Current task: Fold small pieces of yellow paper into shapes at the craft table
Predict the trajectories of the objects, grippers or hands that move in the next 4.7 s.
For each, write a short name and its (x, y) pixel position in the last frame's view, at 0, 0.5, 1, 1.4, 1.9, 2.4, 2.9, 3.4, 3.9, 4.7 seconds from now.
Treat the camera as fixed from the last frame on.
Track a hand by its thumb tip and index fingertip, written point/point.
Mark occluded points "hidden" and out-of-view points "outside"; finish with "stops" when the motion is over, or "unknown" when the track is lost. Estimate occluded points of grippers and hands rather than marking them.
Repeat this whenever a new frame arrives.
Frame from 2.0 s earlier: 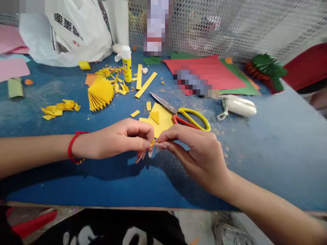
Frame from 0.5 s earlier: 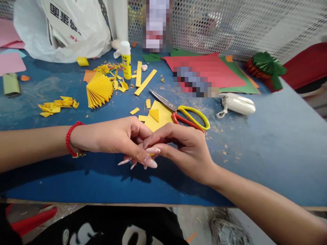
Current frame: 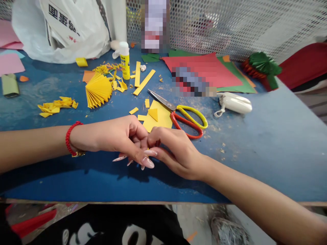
small folded yellow paper piece: (152, 148) (153, 145) (154, 147) (153, 149) (153, 138) (153, 144) (150, 146) (151, 142) (148, 148) hidden
left hand: (155, 169)/(143, 164) (156, 157)/(150, 153) (154, 148)/(147, 160) (153, 153)/(145, 157) (152, 142)/(147, 147) (151, 149)/(147, 153) (144, 155)/(143, 158) (147, 154)/(149, 157) (155, 160)/(143, 161) (153, 156)/(136, 161)
right hand: (147, 152)/(147, 151) (155, 143)/(159, 151) (156, 151)/(158, 155) (156, 153)/(155, 151) (158, 144)/(155, 146) (164, 145)/(157, 149) (156, 148)/(155, 153) (149, 144)/(156, 147) (151, 146)/(151, 152) (153, 149)/(155, 156)

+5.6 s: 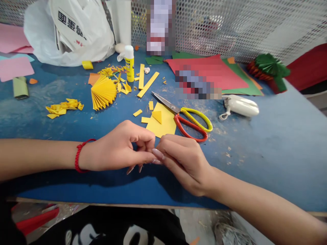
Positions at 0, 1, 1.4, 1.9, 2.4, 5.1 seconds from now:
small folded yellow paper piece: hidden (157, 153) (153, 128) (151, 121) (152, 122) (154, 118)
left hand: (163, 163)/(143, 160) (161, 167)/(149, 163) (159, 136)/(151, 139) (156, 129)/(152, 132) (157, 130)/(153, 131) (152, 117)/(165, 128)
right hand: (159, 154)/(163, 168) (158, 150)/(164, 160) (187, 119)/(189, 112) (187, 124)/(191, 119) (199, 158)/(186, 136) unknown

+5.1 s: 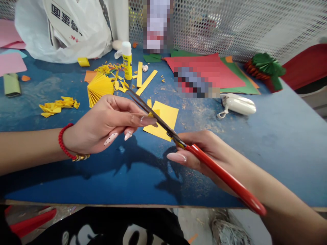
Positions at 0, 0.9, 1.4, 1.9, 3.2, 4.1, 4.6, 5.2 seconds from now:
small folded yellow paper piece: (152, 116) (152, 133) (153, 139) (153, 143) hidden (153, 142) (156, 143) (154, 140)
scissors with red and yellow handles: hidden (188, 104) (179, 106) stops
left hand: (150, 115)/(163, 126) (155, 133)/(154, 139) (149, 144)/(143, 148) (150, 145)/(143, 150) (148, 146)/(139, 151) (148, 145)/(151, 154) (163, 140)/(158, 143) (165, 132)/(154, 149)

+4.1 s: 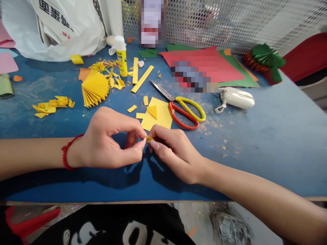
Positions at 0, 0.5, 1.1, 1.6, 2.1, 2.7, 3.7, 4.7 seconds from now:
small folded yellow paper piece: (149, 139) (152, 140) (150, 136) (149, 138) (150, 134) (148, 137) (148, 134) (147, 130)
left hand: (144, 143)/(147, 151) (159, 137)/(153, 140) (160, 128)/(149, 146) (159, 132)/(150, 147) (156, 140)/(141, 150) (146, 140)/(147, 144) (156, 128)/(148, 138) (160, 119)/(150, 135)
right hand: (149, 145)/(155, 150) (155, 142)/(162, 155) (154, 134)/(155, 152) (151, 137)/(155, 152) (149, 145)/(155, 155) (146, 140)/(155, 141) (156, 133)/(148, 131) (157, 129)/(151, 130)

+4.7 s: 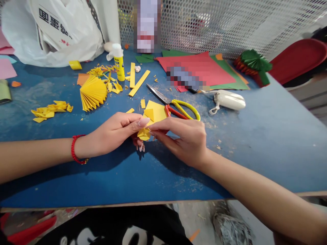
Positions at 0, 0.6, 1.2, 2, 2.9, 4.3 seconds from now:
small folded yellow paper piece: (145, 132) (147, 126) (148, 123) (148, 129) (145, 136) (146, 132)
left hand: (156, 121)/(147, 137) (152, 124)/(148, 129) (148, 128)/(146, 124) (146, 129)/(148, 138) (143, 140)/(143, 150) (151, 138)/(142, 140)
right hand: (153, 131)/(148, 132) (148, 128)/(155, 124) (151, 124)/(160, 122) (155, 127)/(150, 128) (153, 134)/(150, 138) (158, 129)/(149, 134)

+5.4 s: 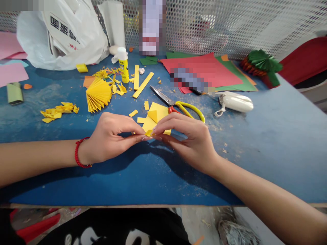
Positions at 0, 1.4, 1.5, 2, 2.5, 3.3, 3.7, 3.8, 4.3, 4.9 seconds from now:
left hand: (151, 138)/(147, 141) (146, 135)/(149, 137) (146, 135)/(149, 138) (146, 136)/(149, 138) (146, 138)/(149, 139) (145, 133)/(147, 135) (145, 134)/(146, 137) (146, 135)/(147, 137) (148, 135)/(151, 137) (148, 136)/(150, 137)
right hand: (158, 134)/(154, 137) (158, 130)/(163, 123) (158, 130)/(163, 123) (158, 133)/(155, 135) (157, 134)/(152, 139) (161, 131)/(163, 135) (158, 130)/(162, 135) stops

